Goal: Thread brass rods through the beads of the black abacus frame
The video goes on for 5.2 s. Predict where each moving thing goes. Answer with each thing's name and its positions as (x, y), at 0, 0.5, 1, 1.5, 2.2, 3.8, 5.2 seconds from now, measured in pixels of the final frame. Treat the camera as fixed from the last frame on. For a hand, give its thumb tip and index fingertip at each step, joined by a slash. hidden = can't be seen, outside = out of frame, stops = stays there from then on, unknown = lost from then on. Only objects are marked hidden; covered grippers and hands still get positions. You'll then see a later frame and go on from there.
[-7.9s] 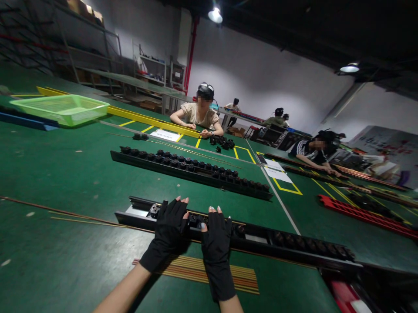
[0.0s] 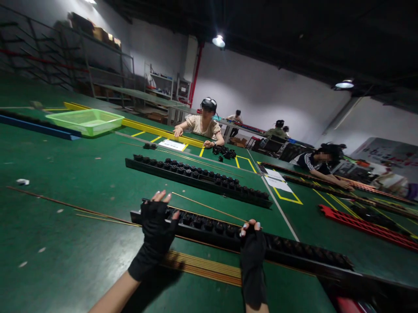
thin brass rod: (209, 207) (203, 217) stops
left hand: (177, 209)/(174, 196) (194, 229)/(200, 213) (191, 229)/(200, 213) (190, 230)/(200, 213) (190, 227)/(201, 214) (192, 229)/(200, 213) (193, 229)/(200, 211)
right hand: (256, 226)/(249, 225) (247, 229)/(240, 229) (241, 227)/(236, 226) (241, 227)/(235, 227) (241, 226)/(238, 221) unknown

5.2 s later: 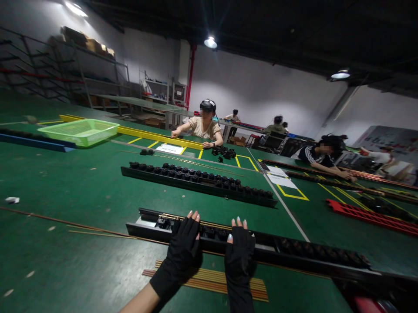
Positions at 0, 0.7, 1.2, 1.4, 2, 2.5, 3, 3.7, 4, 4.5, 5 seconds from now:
left hand: (195, 237)/(200, 218) (195, 236)/(200, 217) (195, 236)/(202, 218) (195, 236)/(203, 218) (195, 235)/(204, 218) (195, 236)/(205, 220) (196, 235)/(203, 221) (198, 232)/(201, 214) (199, 237)/(202, 224) (200, 239)/(202, 227) (200, 236)/(202, 219)
right hand: (232, 236)/(232, 221) (223, 236)/(220, 224) (222, 236)/(220, 222) (222, 232)/(226, 217) (232, 227)/(236, 216) (233, 227)/(235, 217) (225, 230)/(228, 217) (226, 230)/(227, 218) (224, 229)/(229, 216) (218, 230)/(225, 218) (212, 232)/(219, 217)

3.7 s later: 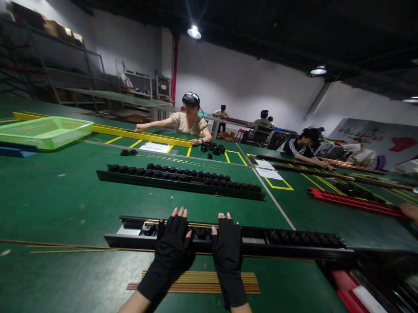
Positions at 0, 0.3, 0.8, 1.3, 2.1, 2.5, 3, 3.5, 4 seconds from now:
left hand: (188, 234)/(190, 216) (189, 240)/(191, 225) (190, 242)/(191, 229) (190, 239)/(192, 221) (191, 236)/(193, 222) (191, 237)/(192, 225) (188, 234)/(189, 217) (188, 234)/(187, 213) (193, 238)/(198, 219)
right hand: (217, 229)/(218, 216) (215, 228)/(219, 214) (209, 230)/(215, 217) (203, 233)/(209, 217) (198, 234)/(202, 218) (198, 234)/(202, 218) (193, 234)/(199, 217) (192, 236)/(197, 219) (192, 238)/(196, 219)

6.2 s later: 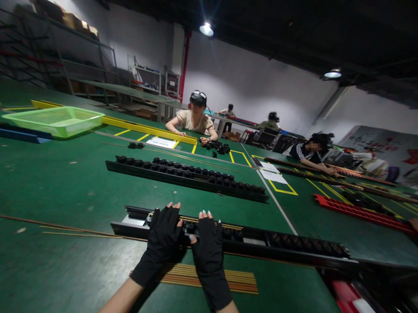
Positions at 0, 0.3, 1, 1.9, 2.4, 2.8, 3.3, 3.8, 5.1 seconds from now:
left hand: (182, 229)/(184, 216) (173, 221)/(178, 214) (168, 215)/(169, 205) (182, 228)/(186, 214) (188, 233)/(193, 214) (191, 233)/(196, 216) (194, 234)/(200, 217) (197, 231)/(203, 216) (200, 242)/(202, 227)
right hand: (192, 234)/(200, 216) (192, 233)/(200, 215) (193, 233)/(200, 216) (192, 233)/(199, 216) (192, 233)/(200, 215) (195, 232)/(199, 216) (199, 232)/(199, 215) (202, 235)/(199, 215) (211, 229)/(215, 216)

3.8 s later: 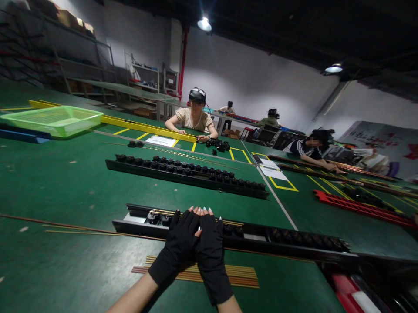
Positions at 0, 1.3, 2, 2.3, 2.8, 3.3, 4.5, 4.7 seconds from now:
left hand: (198, 228)/(204, 213) (201, 238)/(204, 224) (198, 231)/(203, 215) (198, 232)/(203, 215) (196, 228)/(203, 213) stops
right hand: (203, 232)/(200, 212) (212, 226)/(216, 213) (222, 224)/(227, 212) (224, 224)/(230, 211) (227, 223)/(232, 213) (230, 223)/(231, 212) (238, 220)/(229, 216) (238, 220)/(229, 216)

